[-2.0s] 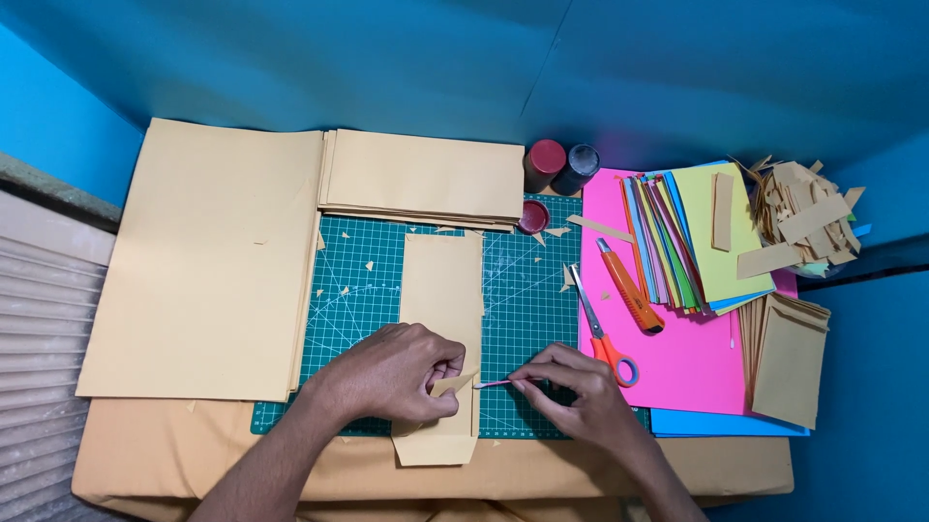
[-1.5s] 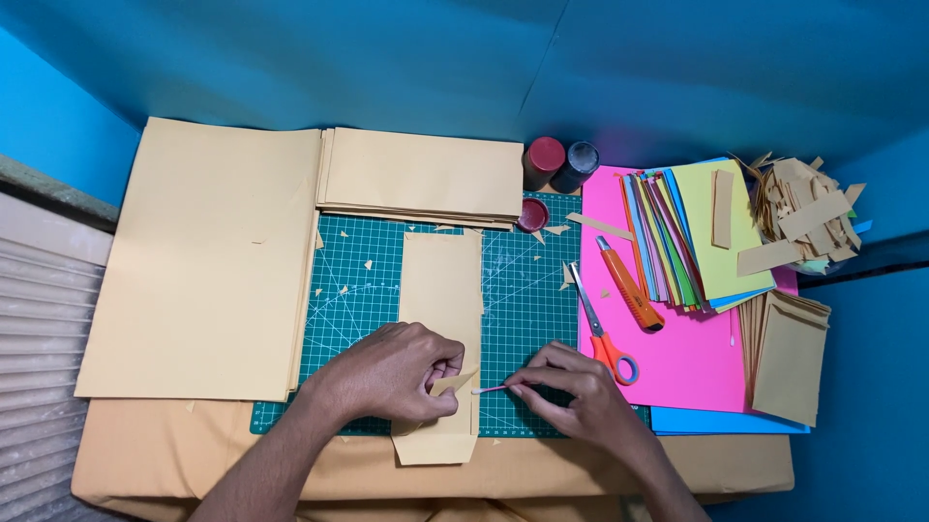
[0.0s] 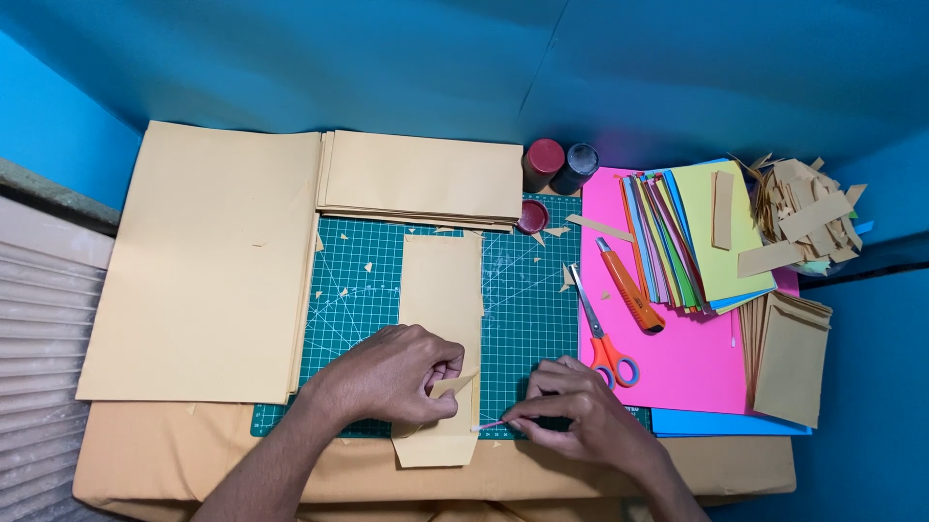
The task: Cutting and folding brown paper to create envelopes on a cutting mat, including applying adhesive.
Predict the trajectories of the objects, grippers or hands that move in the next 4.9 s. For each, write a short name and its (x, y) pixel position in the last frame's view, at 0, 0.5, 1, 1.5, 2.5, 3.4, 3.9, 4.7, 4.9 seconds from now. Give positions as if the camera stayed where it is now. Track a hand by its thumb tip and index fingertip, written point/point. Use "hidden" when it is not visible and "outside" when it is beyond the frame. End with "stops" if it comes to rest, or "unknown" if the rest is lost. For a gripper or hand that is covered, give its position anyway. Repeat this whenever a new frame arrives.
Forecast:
pink cotton swab: (504, 422) (503, 406) (504, 396) (505, 398) (505, 426) hidden hidden hidden hidden
left hand: (441, 399)/(432, 392) (441, 401)/(432, 391) (442, 402)/(435, 391) (442, 399)/(433, 391) (441, 400)/(434, 390) (481, 398)/(449, 398) (474, 414)/(452, 364) (476, 389)/(471, 266) (473, 406)/(471, 267)
right hand: (509, 425)/(501, 416) (511, 407)/(503, 395) (512, 400)/(504, 387) (514, 401)/(504, 390) (510, 429)/(500, 419) (612, 163)/(614, 163) (537, 284)/(527, 269) (504, 376)/(479, 344) (508, 399)/(479, 368)

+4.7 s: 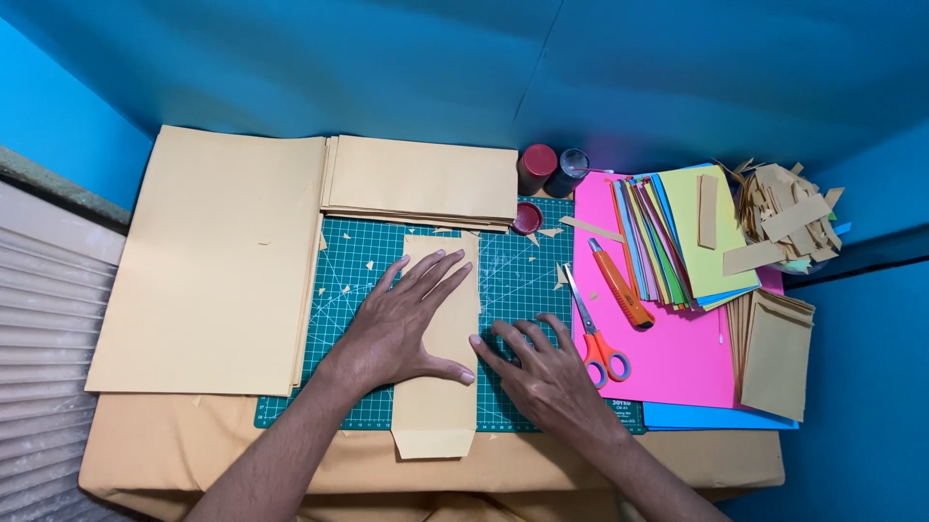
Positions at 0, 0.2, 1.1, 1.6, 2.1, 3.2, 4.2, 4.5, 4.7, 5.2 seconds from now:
left hand: (475, 383)/(470, 264) (472, 400)/(470, 265) (470, 340)/(469, 265) (466, 314)/(464, 254) stops
right hand: (501, 372)/(477, 340) (506, 395)/(477, 364) (473, 447)/(491, 433) (470, 499)/(460, 432) (461, 311)/(475, 298) (455, 286)/(465, 247) (500, 280)/(503, 274) (461, 280)/(466, 262) (462, 290)/(475, 273) (494, 277)/(488, 268)

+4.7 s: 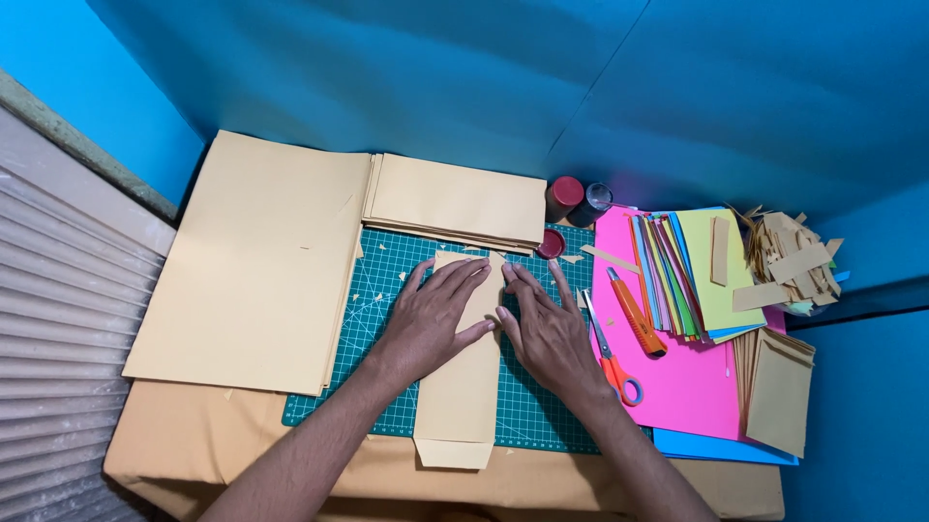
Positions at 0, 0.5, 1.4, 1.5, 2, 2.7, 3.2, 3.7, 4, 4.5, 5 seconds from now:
brown paper envelope: (462, 357) (461, 357) (460, 357) (461, 357) (460, 357) (460, 357) (462, 359) (470, 360) (466, 357) (477, 350) (459, 334)
left hand: (490, 325)/(488, 274) (492, 324)/(488, 274) (494, 324)/(489, 274) (493, 324)/(489, 274) (494, 324)/(490, 276) (494, 322)/(488, 267) (495, 323)/(492, 267) (509, 485)/(507, 415) (469, 461)/(479, 441) (464, 452)/(488, 425) (460, 391)/(453, 356)
right hand: (493, 304)/(504, 289) (522, 295)/(516, 286) (531, 328)/(502, 302) (548, 326)/(510, 302) (546, 349)/(506, 301) (553, 410)/(499, 370) (550, 412)/(559, 399) (548, 378)/(558, 346) (558, 374)/(552, 405) (564, 364)/(550, 374) (518, 339)/(537, 292)

